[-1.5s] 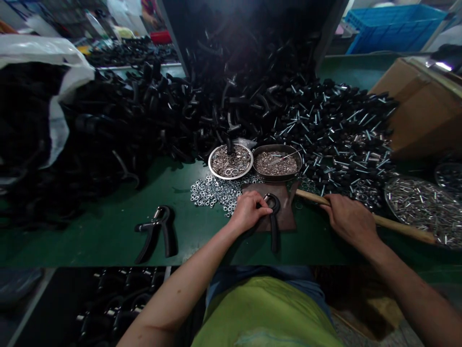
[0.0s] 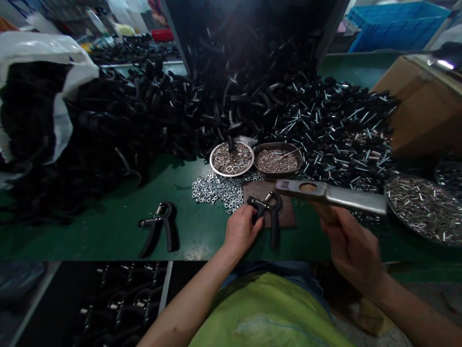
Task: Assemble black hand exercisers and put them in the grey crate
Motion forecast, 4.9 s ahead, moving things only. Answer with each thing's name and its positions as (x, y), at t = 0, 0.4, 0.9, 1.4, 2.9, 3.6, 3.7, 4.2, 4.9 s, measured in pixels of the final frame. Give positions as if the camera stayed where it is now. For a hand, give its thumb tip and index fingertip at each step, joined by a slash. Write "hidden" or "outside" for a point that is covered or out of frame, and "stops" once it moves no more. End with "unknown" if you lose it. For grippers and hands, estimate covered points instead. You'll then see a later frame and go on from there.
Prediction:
black hand exerciser: (267, 213) (266, 212) (158, 219) (145, 227) stops
wooden-handled hammer: (328, 210) (317, 206) (327, 205) (340, 206) (346, 209) stops
black exerciser handle with screw socket: (231, 145) (231, 145) (231, 145) (231, 145) (209, 204) (211, 202) (209, 203) (205, 202) (233, 223)
small steel spring: hidden hidden hidden hidden (344, 155) (342, 153) (347, 152) (294, 190) (260, 216)
left hand: (260, 219)/(257, 218) (260, 219)/(257, 217) (156, 223)/(151, 225) (213, 151)/(209, 157) (210, 204)/(212, 202) (207, 205)/(210, 204) (207, 206)/(209, 205) (215, 206)/(215, 204) (257, 220)/(254, 216)
right hand: (319, 224)/(306, 202) (307, 205)/(298, 188) (328, 213)/(324, 193) (319, 203)/(316, 194) (344, 154)/(347, 150) (345, 154)/(348, 149) (346, 154)/(350, 149) (293, 195)/(294, 188) (264, 215)/(264, 211)

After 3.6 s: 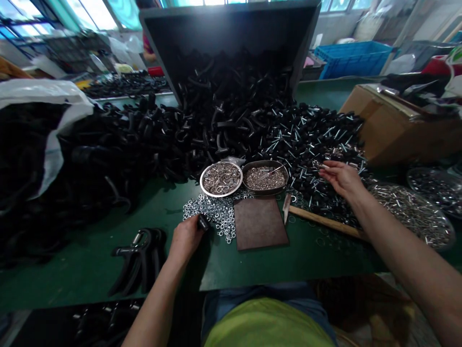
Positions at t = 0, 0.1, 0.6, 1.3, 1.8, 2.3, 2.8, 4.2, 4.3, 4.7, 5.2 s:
black exerciser handle with screw socket: (202, 225) (201, 225) (196, 225) (222, 247) (224, 248) (249, 253) (262, 257) (250, 246) (248, 246) (244, 245) (242, 242)
small steel spring: (322, 168) (326, 167) (280, 208) (249, 237) (252, 235) (257, 232) (268, 237) (254, 223) (251, 222) (236, 221) (235, 222)
adjusting screw with black knob: hidden hidden hidden hidden hidden hidden hidden hidden (312, 188) (263, 230) (253, 232)
left hand: (198, 228)/(201, 226) (198, 229)/(200, 227) (206, 229)/(205, 226) (245, 241)/(243, 237) (247, 240)/(244, 238) (265, 246)/(259, 245) (280, 266)/(273, 262) (246, 226)/(260, 239) (237, 222)/(255, 236) (239, 227)/(243, 232) (241, 230)/(244, 235)
right hand: (325, 168)/(326, 163) (326, 168)/(328, 163) (279, 212)/(280, 206) (252, 236)/(253, 232) (254, 230)/(255, 227) (257, 234)/(255, 231) (270, 231)/(266, 228) (303, 191)/(313, 187) (308, 190)/(313, 188) (275, 234)/(268, 228) (254, 235)/(251, 224)

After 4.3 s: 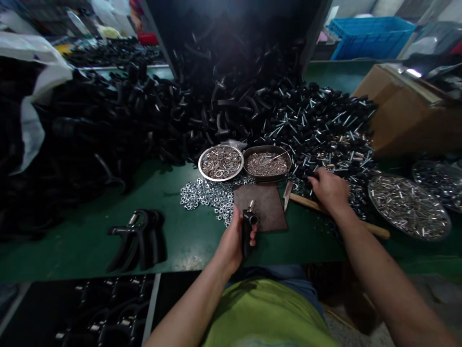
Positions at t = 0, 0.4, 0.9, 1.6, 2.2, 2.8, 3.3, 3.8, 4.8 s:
black exerciser handle with screw socket: (248, 229) (243, 228) (241, 225) (240, 218) (251, 218) (252, 218) (249, 222) (254, 219) (241, 223)
small steel spring: (251, 206) (236, 205) (235, 206) (236, 201) (256, 203) (259, 205) (260, 205) (260, 205) (245, 199)
adjusting screw with black knob: (315, 175) (265, 215) (253, 216) (249, 217) hidden hidden hidden hidden hidden
left hand: (237, 206)/(255, 220) (239, 211)/(243, 216) (241, 214)/(244, 218) (241, 210)/(242, 209) (257, 230)/(248, 211) (257, 230)/(250, 210) (255, 229)/(249, 214) (257, 231)/(255, 206) (235, 204)/(244, 209)
right hand: (310, 177)/(316, 176) (277, 219)/(269, 212) (255, 219)/(252, 208) (253, 213)/(249, 212) (227, 168)/(228, 170) (248, 185)/(246, 188) (249, 213)/(247, 215) (275, 169)/(276, 168) (252, 209)/(254, 211)

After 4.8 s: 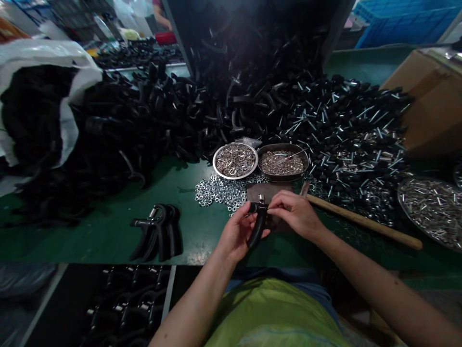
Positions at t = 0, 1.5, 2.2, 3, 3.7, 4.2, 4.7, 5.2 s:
wooden-handled hammer: (355, 218) (327, 221) (343, 225) (358, 224) stops
black exerciser handle with screw socket: (257, 223) (265, 220) (265, 212) (292, 232) (280, 237) (280, 238) (277, 234) (276, 233)
black hooked exerciser handle: hidden hidden hidden hidden (258, 220) (259, 223) (257, 225) (256, 230)
small steel spring: (261, 199) (272, 207) (272, 198) (288, 202) (278, 204) (277, 213) (271, 218) (273, 217)
left hand: (250, 204)/(259, 209) (271, 231)/(264, 213) (282, 221)/(263, 207) (146, 165)/(147, 167) (291, 240)/(268, 218) (289, 245)/(268, 217) (276, 241)/(266, 201) (278, 247)/(259, 211)
right hand: (268, 209)/(270, 212) (310, 219)/(298, 206) (310, 216)/(307, 197) (287, 212)/(283, 208) (282, 219)/(275, 219) (279, 225)/(273, 228) (271, 220)/(267, 229) (266, 224)/(271, 230)

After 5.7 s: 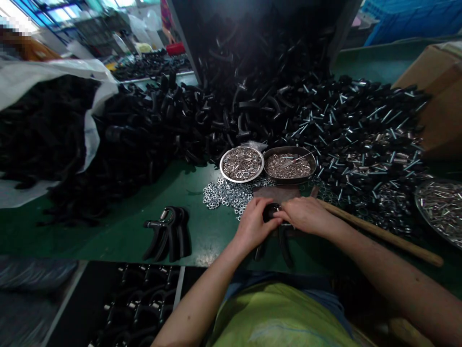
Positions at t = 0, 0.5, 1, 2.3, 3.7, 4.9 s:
wooden-handled hammer: (370, 227) (370, 227) (370, 227) (370, 227) (366, 224) (383, 240)
black exerciser handle with screw socket: (283, 236) (282, 235) (282, 235) (282, 235) (284, 236) (262, 219)
black hooked exerciser handle: (263, 231) (263, 229) (263, 229) (263, 229) (269, 215) (261, 238)
small steel spring: (278, 215) (277, 210) (277, 210) (277, 210) (277, 209) (268, 198)
adjusting screw with black knob: hidden (289, 224) (289, 224) (289, 224) (292, 224) (255, 225)
left hand: (278, 219)/(272, 200) (233, 168)/(234, 168) (247, 186)/(243, 184) (259, 216)/(259, 212) (274, 224)/(277, 221) (269, 223)/(269, 212)
right hand: (276, 212)/(285, 213) (240, 166)/(242, 164) (268, 180)/(263, 178) (239, 163)/(236, 161) (335, 215)/(341, 211) (340, 223)/(335, 211)

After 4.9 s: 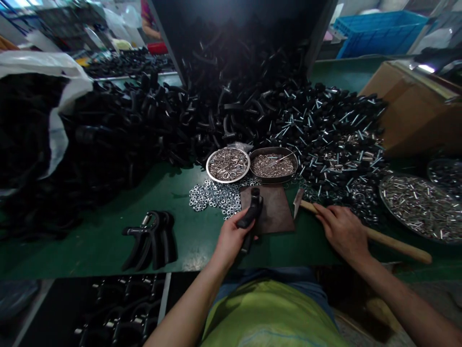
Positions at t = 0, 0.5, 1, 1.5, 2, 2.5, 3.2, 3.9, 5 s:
wooden-handled hammer: (354, 227) (346, 219) (346, 219) (346, 219) (346, 219) (346, 219) (324, 195) (316, 216) (317, 213)
black hooked exerciser handle: (249, 236) (271, 218) (271, 223) stops
small steel spring: (255, 197) (264, 200) (263, 201) (263, 201) (263, 201) (264, 201) (264, 199) hidden (261, 200)
adjusting screw with black knob: (243, 224) (249, 205) (250, 205) (250, 205) (250, 205) hidden hidden hidden hidden
left hand: (255, 220)/(255, 210) (272, 231)/(270, 215) (267, 170)/(264, 167) (267, 163)/(269, 160) (247, 197)/(243, 200) (268, 213)/(265, 211) (268, 211)/(264, 209) (268, 212)/(261, 206) (255, 221)/(250, 221)
right hand: (320, 217)/(316, 205) (284, 167)/(287, 168) (285, 162)/(286, 162) (276, 190)/(272, 188) (269, 196)/(268, 197) (283, 198)/(282, 192) (318, 197)/(310, 181) (292, 207)/(285, 194) (295, 206)/(288, 190)

